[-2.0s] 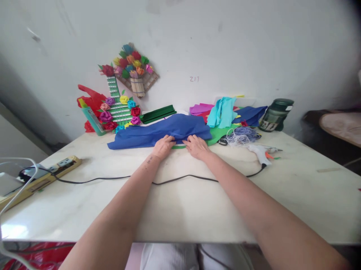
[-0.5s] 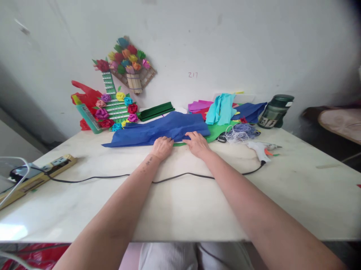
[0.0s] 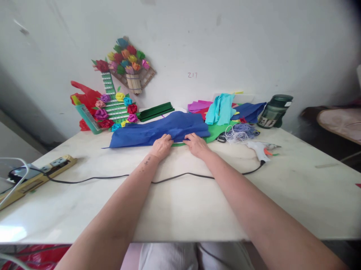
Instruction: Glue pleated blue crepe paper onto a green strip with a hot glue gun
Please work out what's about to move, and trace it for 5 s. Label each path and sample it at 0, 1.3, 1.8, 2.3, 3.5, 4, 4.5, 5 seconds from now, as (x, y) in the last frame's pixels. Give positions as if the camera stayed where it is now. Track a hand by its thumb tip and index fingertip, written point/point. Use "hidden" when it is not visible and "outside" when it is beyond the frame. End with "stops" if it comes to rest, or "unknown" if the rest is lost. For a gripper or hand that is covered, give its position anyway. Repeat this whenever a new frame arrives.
white hot glue gun: (261, 149) (261, 149) (260, 145) (234, 116) (198, 133) (199, 134) (193, 135) (190, 136)
right hand: (188, 143)/(182, 143) (228, 135)/(229, 135) (255, 150)/(260, 146) (227, 127)/(234, 118) (195, 143)/(199, 144) (195, 144)/(200, 143) (190, 144)/(194, 144) (186, 144)/(191, 144)

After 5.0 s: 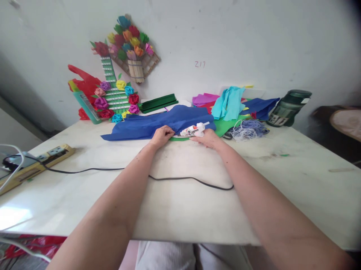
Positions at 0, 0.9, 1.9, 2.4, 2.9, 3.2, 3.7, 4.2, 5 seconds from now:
white hot glue gun: (195, 130) (195, 130) (198, 130) (201, 130) (202, 130) (202, 130) (203, 130) (206, 130) (212, 127)
right hand: (190, 139)/(195, 139) (191, 139)/(196, 139) (194, 139)/(198, 139) (196, 139)/(201, 140) (198, 139)/(201, 140) (198, 139)/(201, 140) (199, 139)/(202, 139) (201, 138)/(206, 139) (208, 136)/(214, 138)

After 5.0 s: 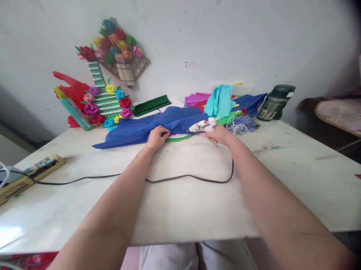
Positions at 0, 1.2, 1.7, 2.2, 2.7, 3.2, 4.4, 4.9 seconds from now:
white hot glue gun: (204, 126) (202, 128) (201, 128) (199, 129) (200, 125) (201, 118) (191, 112) (191, 114)
right hand: (202, 135)/(207, 136) (200, 136)/(205, 134) (199, 136)/(205, 134) (196, 137)/(202, 136) (196, 135)/(201, 136) (196, 129)/(197, 128) (186, 121)/(187, 119) unknown

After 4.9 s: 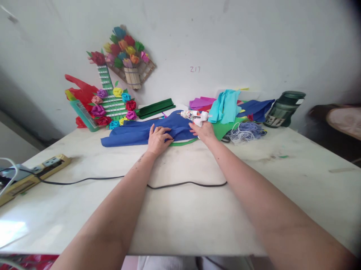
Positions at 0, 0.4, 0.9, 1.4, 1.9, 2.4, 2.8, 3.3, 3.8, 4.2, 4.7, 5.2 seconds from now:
white hot glue gun: (196, 119) (196, 120) (200, 112) (197, 122) (203, 117) (199, 123) (201, 123) (203, 120) (197, 124) (199, 124) (199, 125) (203, 125)
left hand: (173, 140)/(172, 139) (171, 140)/(171, 129) (172, 146)/(175, 144) (175, 148)/(177, 139) (186, 146)/(184, 143) (184, 146)/(184, 144) (187, 151)/(190, 142) (175, 139)/(177, 137) (178, 144)/(180, 138) (164, 138)/(157, 131) (165, 140)/(158, 130) (186, 147)/(189, 139)

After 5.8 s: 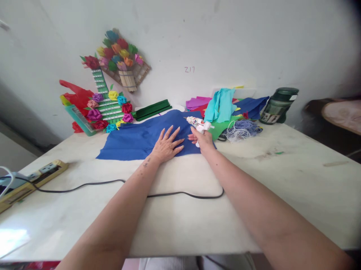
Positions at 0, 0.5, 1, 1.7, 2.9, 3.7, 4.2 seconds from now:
left hand: (182, 147)/(185, 139) (175, 148)/(179, 139) (173, 147)/(177, 139) (172, 147)/(174, 141) (183, 150)/(186, 140) (185, 146)/(186, 131) (185, 148)/(187, 133)

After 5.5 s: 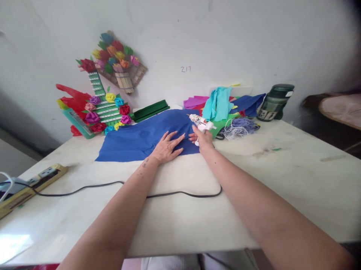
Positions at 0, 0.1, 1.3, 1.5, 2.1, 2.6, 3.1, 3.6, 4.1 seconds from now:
left hand: (182, 149)/(185, 135) (180, 149)/(183, 135) (174, 151)/(177, 142) (173, 149)/(175, 141) (171, 148)/(172, 141) (172, 147)/(173, 142) (175, 149)/(177, 139) (176, 145)/(177, 133) (162, 140)/(156, 133)

